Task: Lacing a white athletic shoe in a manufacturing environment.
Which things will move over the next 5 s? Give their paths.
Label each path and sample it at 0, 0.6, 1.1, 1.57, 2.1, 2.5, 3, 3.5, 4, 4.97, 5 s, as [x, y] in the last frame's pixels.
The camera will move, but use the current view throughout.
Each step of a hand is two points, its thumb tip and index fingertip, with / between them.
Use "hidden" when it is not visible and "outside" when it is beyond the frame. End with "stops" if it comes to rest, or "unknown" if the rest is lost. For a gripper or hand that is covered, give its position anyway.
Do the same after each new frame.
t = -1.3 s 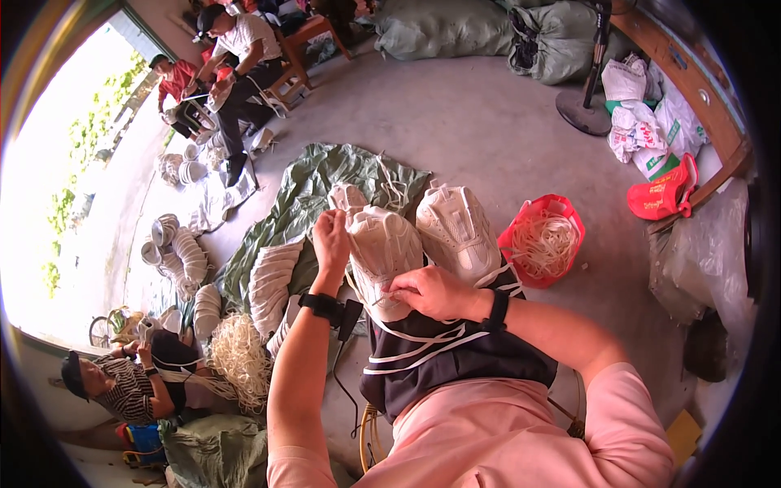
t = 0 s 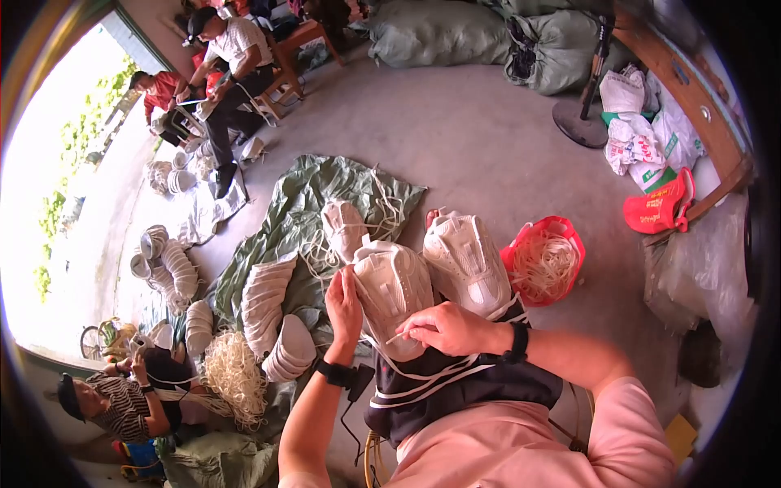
white athletic shoe upper: [393, 296] [377, 266] [369, 259] [367, 256] [368, 255] [369, 256] stops
white flat shoelace: [390, 340] [385, 281] [370, 276] [378, 269] [377, 270] stops
left hand: [351, 267]/[358, 269] [355, 278]/[354, 275] [359, 278]/[358, 274] [347, 272]/[352, 289] [337, 272]/[347, 283] [346, 271]/[359, 279] [372, 271]/[364, 283] [377, 273]/[366, 283] [377, 274]/[367, 283] [377, 280]/[375, 273] [377, 280]/[375, 273]
right hand: [416, 332]/[409, 330] [405, 277]/[408, 282] [391, 269]/[397, 273] [389, 266]/[398, 271] [391, 267]/[396, 269] [393, 265]/[399, 268] [393, 267]/[402, 269] [393, 266]/[401, 269] [391, 264]/[401, 269] [388, 276]/[403, 275] [390, 274]/[405, 275]

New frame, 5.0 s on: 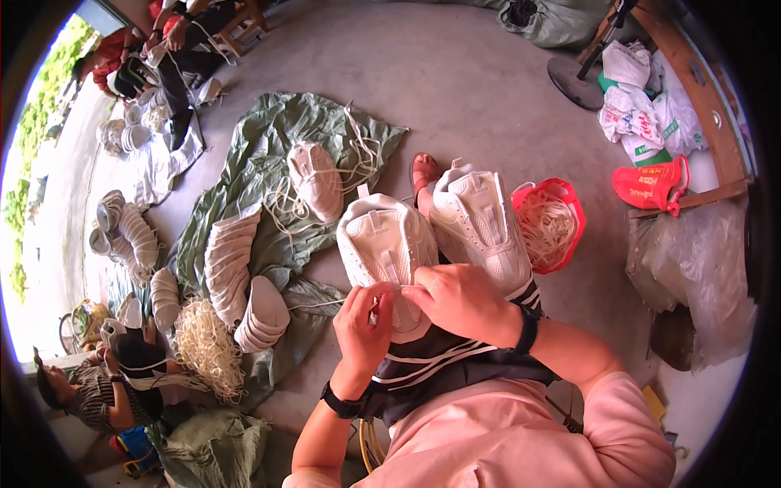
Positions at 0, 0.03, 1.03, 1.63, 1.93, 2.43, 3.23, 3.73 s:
white athletic shoe upper: [387, 264] [386, 264] [390, 256] [395, 255] [397, 255] [400, 254] [407, 258] [412, 257]
white flat shoelace: [399, 287] [398, 287] [391, 282] [395, 282] [396, 282] [389, 283] [340, 299] [330, 308]
left hand: [390, 292]/[389, 283] [390, 292]/[389, 283] [378, 289]/[374, 286] [388, 287]/[379, 290] [390, 288]/[382, 290] [366, 291]/[361, 293] [220, 325]/[212, 328] [165, 357]/[162, 359]
right hand: [412, 292]/[431, 288] [414, 289]/[434, 288] [418, 277]/[438, 276] [422, 276]/[442, 275] unknown

